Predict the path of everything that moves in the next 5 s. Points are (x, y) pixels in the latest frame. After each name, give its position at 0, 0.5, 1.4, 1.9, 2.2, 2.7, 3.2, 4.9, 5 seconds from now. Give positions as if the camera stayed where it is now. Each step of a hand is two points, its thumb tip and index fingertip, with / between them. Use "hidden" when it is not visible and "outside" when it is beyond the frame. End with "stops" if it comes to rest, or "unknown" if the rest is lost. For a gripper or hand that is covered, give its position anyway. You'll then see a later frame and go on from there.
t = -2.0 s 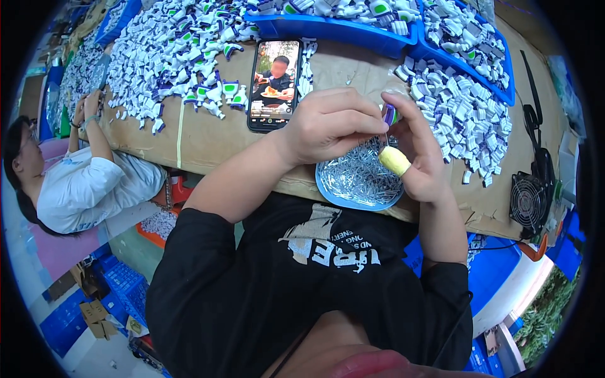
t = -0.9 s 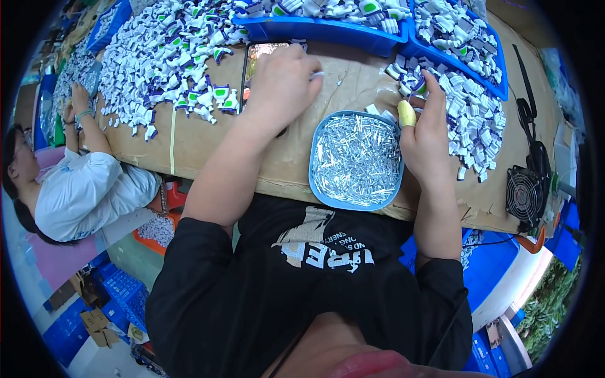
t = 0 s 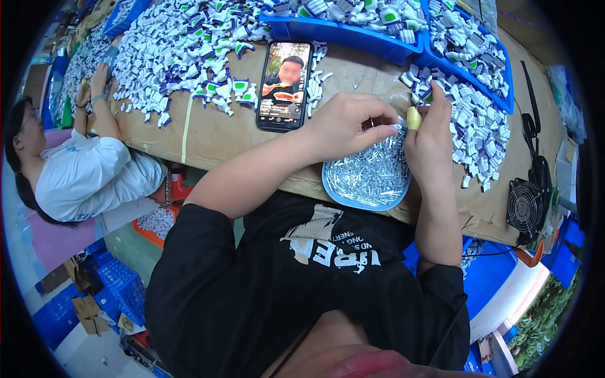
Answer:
purple, white and green plastic toy part: (424, 95) (448, 107) (404, 112) (408, 112) (410, 115) (414, 114) (406, 112) (358, 125) (358, 126)
small white curved plastic piece: (395, 127) (400, 91) (392, 105) (396, 105) (398, 106) (407, 106) (402, 115) hidden hidden
white and purple ribbed plastic piece: hidden hidden hidden hidden (376, 99) (376, 81) (387, 99) hidden hidden
left hand: (392, 134)/(393, 122) (395, 82)/(396, 83) (387, 114)/(390, 99) (390, 117)/(390, 103) (389, 110)/(392, 92) (378, 83)/(387, 71) (386, 106)/(393, 95) (344, 105)/(346, 115) (344, 105)/(350, 113)
right hand: (415, 115)/(433, 85) (423, 126)/(456, 88) (405, 133)/(400, 94) (404, 133)/(406, 96) (403, 132)/(407, 100) (413, 123)/(417, 100) (405, 129)/(407, 99) (367, 149)/(373, 120) (365, 149)/(371, 119)

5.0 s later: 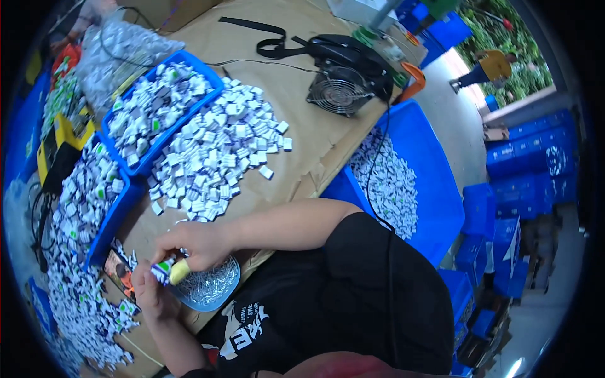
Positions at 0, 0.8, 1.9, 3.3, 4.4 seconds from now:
purple, white and green plastic toy part: (163, 271) (161, 273) (184, 244) hidden hidden
purple, white and green plastic toy part: hidden hidden hidden (87, 281) (127, 254)
left hand: (145, 274)/(157, 266) (150, 268)/(161, 254) (171, 241)/(186, 249) (91, 277)/(87, 280) (117, 255)/(114, 242)
right hand: (177, 278)/(159, 262) (180, 293)/(151, 270) (186, 262)/(175, 234) (208, 270)/(193, 279) (186, 262)/(179, 260)

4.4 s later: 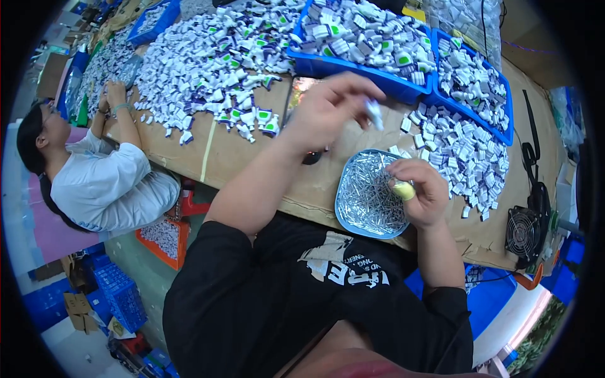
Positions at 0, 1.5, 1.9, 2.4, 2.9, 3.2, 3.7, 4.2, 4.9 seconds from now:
purple, white and green plastic toy part: (373, 113) (383, 146) (400, 155) (408, 158) (403, 161) (403, 176) (431, 151) (452, 130) (425, 129)
left hand: (365, 99)/(377, 92) (397, 156)/(406, 148) (393, 148)/(400, 144) (400, 161)/(404, 150) (398, 159)/(403, 149) (398, 174)/(403, 162) (388, 195)/(403, 191) (342, 124)/(337, 115) (402, 173)/(402, 164)
right hand: (390, 181)/(394, 175) (411, 170)/(411, 161) (410, 174)/(411, 164) (414, 169)/(417, 158) (410, 169)/(410, 157) (407, 182)/(408, 167) (401, 210)/(384, 163) (438, 148)/(450, 116) (420, 149)/(426, 119)

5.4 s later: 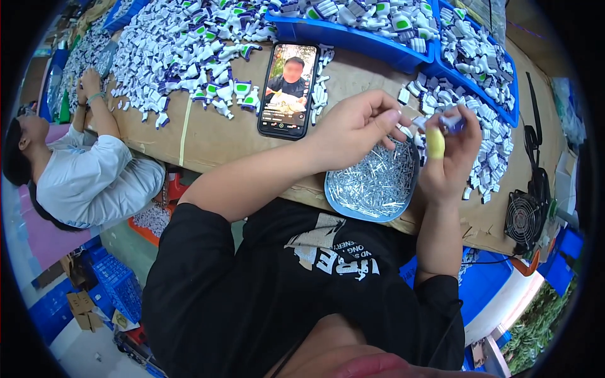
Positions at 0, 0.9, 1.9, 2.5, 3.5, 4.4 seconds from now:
purple, white and green plastic toy part: (453, 123) (406, 128) (410, 135) (408, 131) (406, 146) (404, 161)
small white curved plastic piece: (397, 114) (398, 119) (398, 128) (400, 135) hidden hidden
white and purple ribbed plastic piece: hidden hidden (373, 119) (385, 111) (410, 134) (400, 161)
left hand: (398, 118)/(403, 118) (396, 116)/(396, 128) (375, 127)/(393, 110) (390, 119)/(392, 97) (384, 144)/(399, 140) (403, 143)/(399, 164)
right hand: (434, 130)/(458, 104) (398, 145)/(400, 110) (406, 144)/(409, 122) (402, 144)/(409, 129) (406, 156)/(406, 110) (389, 193)/(410, 146)

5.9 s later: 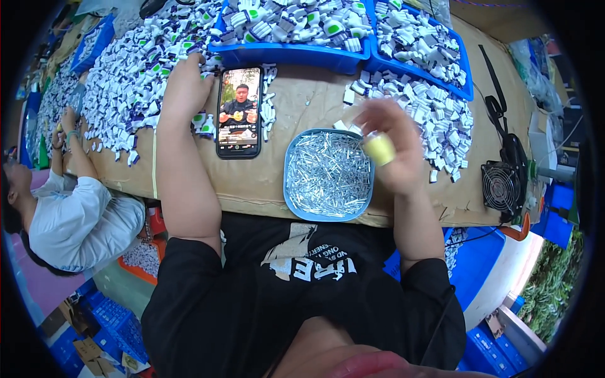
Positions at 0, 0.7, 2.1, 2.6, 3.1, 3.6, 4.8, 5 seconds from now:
purple, white and green plastic toy part: hidden (182, 53) (331, 139) (321, 110) (318, 116) (331, 107) (345, 112) (343, 110)
thin metal pin: hidden hidden hidden hidden hidden (334, 138) (352, 139) (346, 129)
left hand: (210, 73)/(200, 59) (169, 44)/(171, 36) (341, 147)/(346, 137) (332, 112)/(340, 99) (326, 130)/(340, 104) (331, 127)/(329, 110) (333, 130)/(334, 113) (333, 128)/(334, 112)
right hand: (364, 144)/(368, 101) (417, 113)/(419, 91) (474, 77)/(478, 70) (349, 184)/(329, 161) (335, 188)/(322, 174) (342, 155)/(343, 143) (357, 147)/(358, 127) (352, 140)/(352, 128)

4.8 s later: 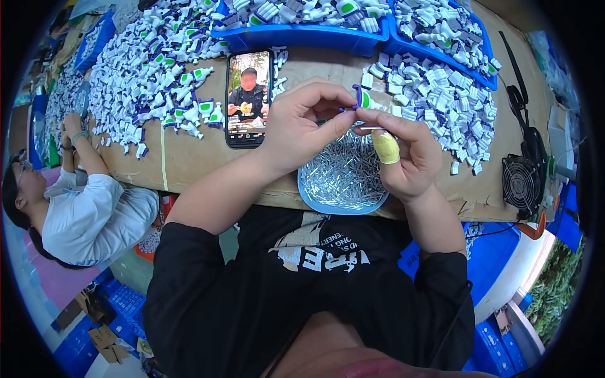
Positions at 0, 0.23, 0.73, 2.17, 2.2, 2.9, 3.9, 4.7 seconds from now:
purple, white and green plastic toy part: (363, 99) (361, 97) (362, 97) (385, 67) (385, 67) (379, 63) (386, 67) (363, 108)
thin metal pin: (371, 129) (364, 117) (362, 112) hidden hidden hidden hidden hidden
small white curved plastic piece: hidden hidden hidden (280, 83) (281, 83) (375, 136) (354, 95) (359, 95)
left hand: (349, 119)/(351, 100) (350, 116)/(350, 98) (352, 116)/(351, 103) (282, 85)/(276, 75) (281, 86)/(276, 77) (364, 143)/(370, 134) (347, 106)/(349, 92) (347, 107)/(348, 92)
right hand: (376, 137)/(377, 116) (370, 129)/(371, 117) (371, 125)/(372, 116) (386, 95)/(388, 56) (386, 94)/(389, 55) (375, 92)/(379, 53) (375, 95)/(385, 60) (364, 127)/(358, 88)

